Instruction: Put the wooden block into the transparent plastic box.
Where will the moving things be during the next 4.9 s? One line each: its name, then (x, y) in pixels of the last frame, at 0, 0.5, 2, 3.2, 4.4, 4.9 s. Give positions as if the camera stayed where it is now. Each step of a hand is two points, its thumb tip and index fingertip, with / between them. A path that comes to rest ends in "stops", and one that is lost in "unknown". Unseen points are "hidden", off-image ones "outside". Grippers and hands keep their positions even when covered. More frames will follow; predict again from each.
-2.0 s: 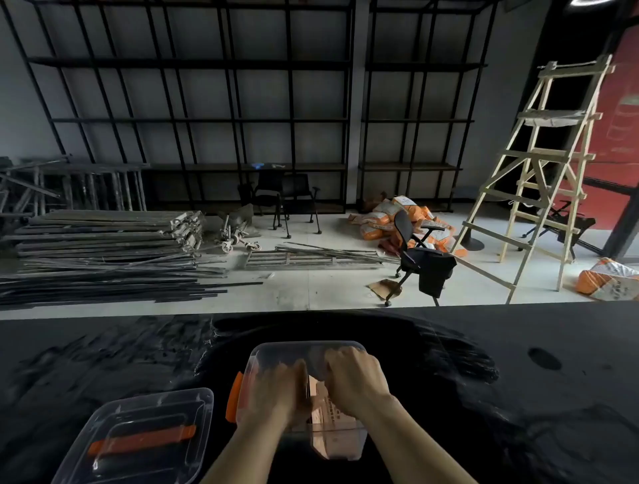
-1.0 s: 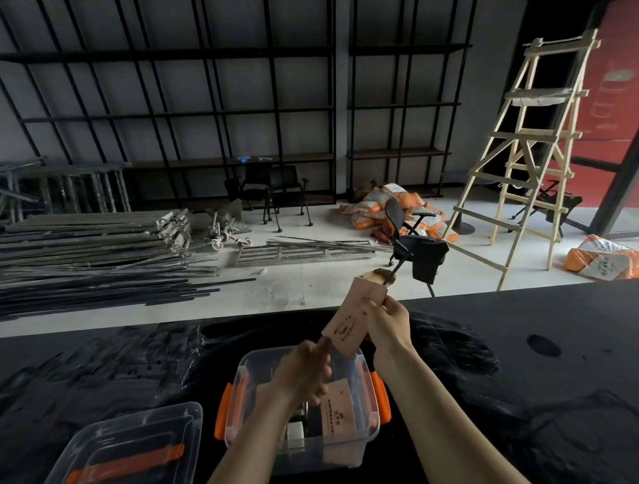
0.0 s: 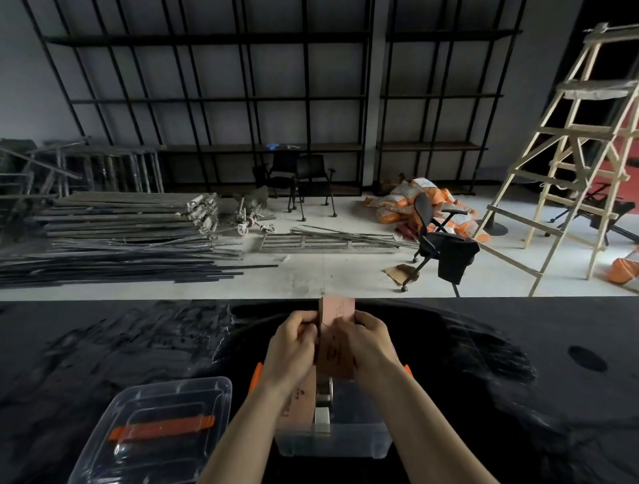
transparent plastic box with orange latches: (332, 409) (332, 409) (332, 409) (332, 409) (332, 409) (326, 383)
stack of thin wooden blocks: (336, 336) (343, 350) (328, 311) (336, 317) (347, 342) (362, 395)
left hand: (315, 323)/(322, 315) (303, 392)/(300, 361) (318, 312)/(318, 304) (297, 274)/(304, 287) (341, 332)/(350, 332) (367, 374)/(357, 381)
right hand: (338, 327)/(333, 325) (347, 332)/(350, 323) (338, 328)/(341, 314) (370, 305)/(352, 320) (381, 302)/(379, 307) (374, 354)/(379, 351)

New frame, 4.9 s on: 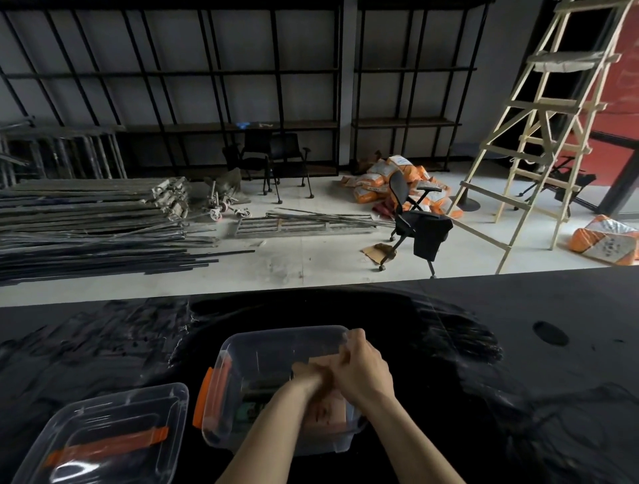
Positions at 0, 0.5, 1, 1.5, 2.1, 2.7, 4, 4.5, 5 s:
transparent plastic box with orange latches: (283, 389) (281, 387) (281, 389) (279, 387) (260, 402) (278, 389) (285, 391) (284, 395) (285, 398)
stack of thin wooden blocks: (326, 394) (332, 401) (330, 406) (331, 405) (307, 415) stops
dark cup with shiny rim: (260, 389) (260, 389) (260, 389) (260, 389) (245, 383) (233, 377) (245, 374) (251, 374) (258, 370)
left hand: (332, 370)/(323, 377) (336, 401)/(332, 374) (333, 422)/(328, 404) (331, 415)/(331, 422) (261, 388)/(281, 377) (234, 377)/(238, 366) (228, 363)/(226, 335) (230, 363)/(228, 337) (105, 378)/(113, 368)
right hand: (337, 350)/(344, 346) (346, 345)/(346, 343) (345, 346)/(346, 343) (344, 340)/(345, 340) (296, 345)/(288, 338) (306, 393)/(303, 390) (259, 373)/(278, 394) (253, 351)/(257, 383) (123, 382)/(130, 383)

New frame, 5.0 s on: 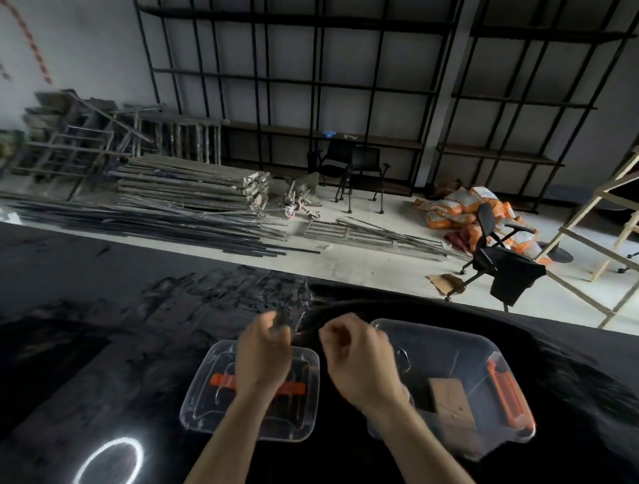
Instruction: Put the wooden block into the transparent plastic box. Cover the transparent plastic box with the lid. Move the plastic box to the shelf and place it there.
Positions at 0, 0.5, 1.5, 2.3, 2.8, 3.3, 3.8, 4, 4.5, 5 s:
transparent plastic box with orange latches: (449, 387) (449, 387) (449, 387) (449, 387) (441, 401) (435, 382) (438, 381) (438, 380) (436, 377) (515, 408)
transparent lid with orange handle: (254, 389) (257, 390) (429, 295) (440, 306) (438, 365) (433, 352) (434, 350) (434, 350) (434, 349) (513, 380)
left hand: (283, 324)/(284, 318) (219, 367)/(191, 366) (374, 270)/(363, 260) (385, 296)/(376, 265) (401, 347)/(391, 322) (388, 329)/(350, 311) (388, 323)/(371, 303) (388, 325)/(382, 310) (404, 332)/(376, 308) (476, 355)/(447, 320)
right hand: (322, 330)/(323, 332) (287, 379)/(299, 386) (504, 290)/(495, 292) (505, 305)/(521, 294) (485, 363)/(509, 347) (479, 346)/(517, 365) (481, 348)/(499, 359) (487, 349)/(500, 350) (483, 345)/(506, 340) (578, 399)/(615, 391)

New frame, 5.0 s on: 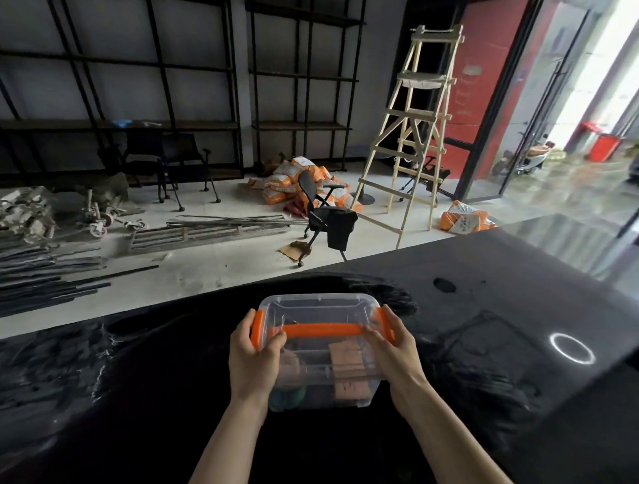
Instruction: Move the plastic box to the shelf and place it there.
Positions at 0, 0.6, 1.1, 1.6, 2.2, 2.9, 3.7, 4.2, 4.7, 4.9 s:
transparent plastic box with orange latches: (321, 359) outside outside outside outside outside outside outside outside outside
transparent lid with orange handle: (321, 332) outside outside outside outside outside outside outside outside outside
left hand: (283, 329)/(254, 306) (636, 439)/(584, 382) outside outside outside outside outside outside outside outside
right hand: (359, 326)/(382, 304) outside outside outside outside outside outside outside outside outside

